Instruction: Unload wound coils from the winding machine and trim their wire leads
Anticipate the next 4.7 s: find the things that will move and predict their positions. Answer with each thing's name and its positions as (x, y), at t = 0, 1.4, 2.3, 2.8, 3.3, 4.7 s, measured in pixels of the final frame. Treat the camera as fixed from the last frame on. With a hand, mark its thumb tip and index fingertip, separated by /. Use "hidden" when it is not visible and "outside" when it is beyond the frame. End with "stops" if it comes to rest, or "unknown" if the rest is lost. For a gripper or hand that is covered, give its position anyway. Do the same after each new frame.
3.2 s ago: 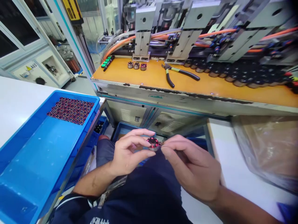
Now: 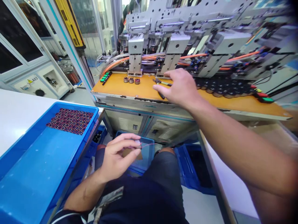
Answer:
red wire-wound coil: (137, 144) (138, 144) (136, 144) (137, 146) (137, 148) (129, 144)
green and black wire cutters: (162, 85) (154, 164) (159, 162) (160, 167) (157, 166) (167, 86)
left hand: (139, 151)/(142, 147) (139, 152)/(141, 147) (139, 152)/(139, 147) (138, 155)/(128, 147) (138, 157)/(128, 147) (124, 145)/(126, 136)
right hand: (154, 89)/(164, 79) (163, 186)/(150, 158) (159, 174)/(151, 155) (167, 187)/(157, 159) (162, 185)/(152, 158) (162, 91)/(172, 87)

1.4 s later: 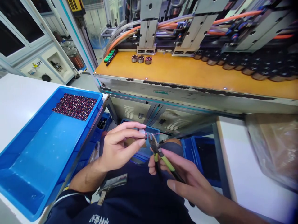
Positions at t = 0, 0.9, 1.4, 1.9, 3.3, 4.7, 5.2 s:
red wire-wound coil: (142, 134) (141, 133) (142, 136) (141, 138) (132, 133) (82, 132) (91, 128)
green and black wire cutters: (159, 156) (164, 152) (163, 157) (159, 156) (184, 65) hidden hidden
left hand: (143, 143)/(147, 137) (143, 142)/(143, 137) (142, 145)/(131, 136) (141, 148)/(131, 136) (127, 134)/(130, 124) (86, 134)/(84, 130) (92, 132)/(92, 125)
right hand: (169, 180)/(155, 149) (165, 167)/(156, 146) (172, 180)/(164, 152) (167, 178)/(159, 150) (178, 71)/(191, 65) unknown

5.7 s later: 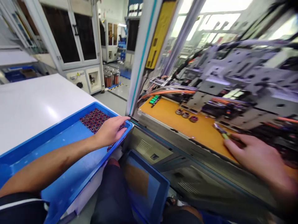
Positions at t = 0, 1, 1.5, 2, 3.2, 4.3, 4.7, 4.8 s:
copper wire-wound coil: (179, 112) (180, 147) (180, 182) (199, 208) outside outside outside outside
green and black wire cutters: (226, 136) (214, 121) (216, 129) stops
left hand: (126, 130)/(131, 121) (173, 112)/(163, 99) (199, 207)/(197, 171) outside/(212, 191) outside outside outside outside
right hand: (223, 138)/(227, 137) (211, 126)/(215, 123) (227, 136)/(226, 122) outside outside outside outside outside

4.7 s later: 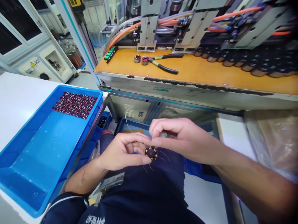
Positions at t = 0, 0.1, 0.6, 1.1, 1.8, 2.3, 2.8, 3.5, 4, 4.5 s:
copper wire-wound coil: (151, 152) (149, 150) (151, 152) (148, 155) (140, 154) (147, 159) (151, 153) (152, 146) (153, 156) (149, 150)
left hand: (151, 165)/(154, 146) (149, 162)/(152, 142) (151, 165)/(155, 147) (149, 175)/(152, 148) (144, 181)/(147, 150) (146, 182)/(152, 155) (155, 171)/(156, 149) (150, 165)/(150, 153) (148, 156)/(153, 149) (148, 175)/(135, 156)
right hand: (147, 142)/(157, 146) (149, 141)/(160, 146) (154, 150)/(158, 157) (155, 153)/(159, 163) (166, 163)/(161, 159) (160, 160)/(156, 165) (163, 151)/(158, 155) (163, 147)/(160, 150) (162, 156)/(161, 158) (162, 150)/(161, 152)

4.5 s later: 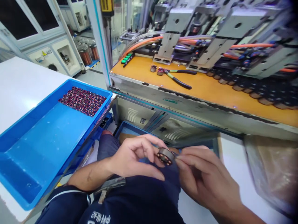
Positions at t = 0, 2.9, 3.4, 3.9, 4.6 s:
copper wire-wound coil: (165, 157) hidden hidden (149, 145) (167, 142)

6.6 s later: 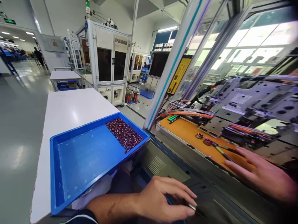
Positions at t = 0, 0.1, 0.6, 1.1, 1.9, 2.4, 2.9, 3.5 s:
copper wire-wound coil: (192, 207) (189, 202) (195, 183) (209, 197) (205, 197) (206, 199) (206, 204) (204, 205)
green and black wire cutters: (221, 149) (221, 149) (258, 184) outside outside outside outside outside
left hand: (199, 219)/(198, 210) (196, 213)/(195, 205) (190, 193)/(196, 188) (207, 206)/(218, 203) (205, 207)/(215, 205) (206, 208)/(215, 207) (201, 215)/(198, 200) (197, 214)/(199, 204)

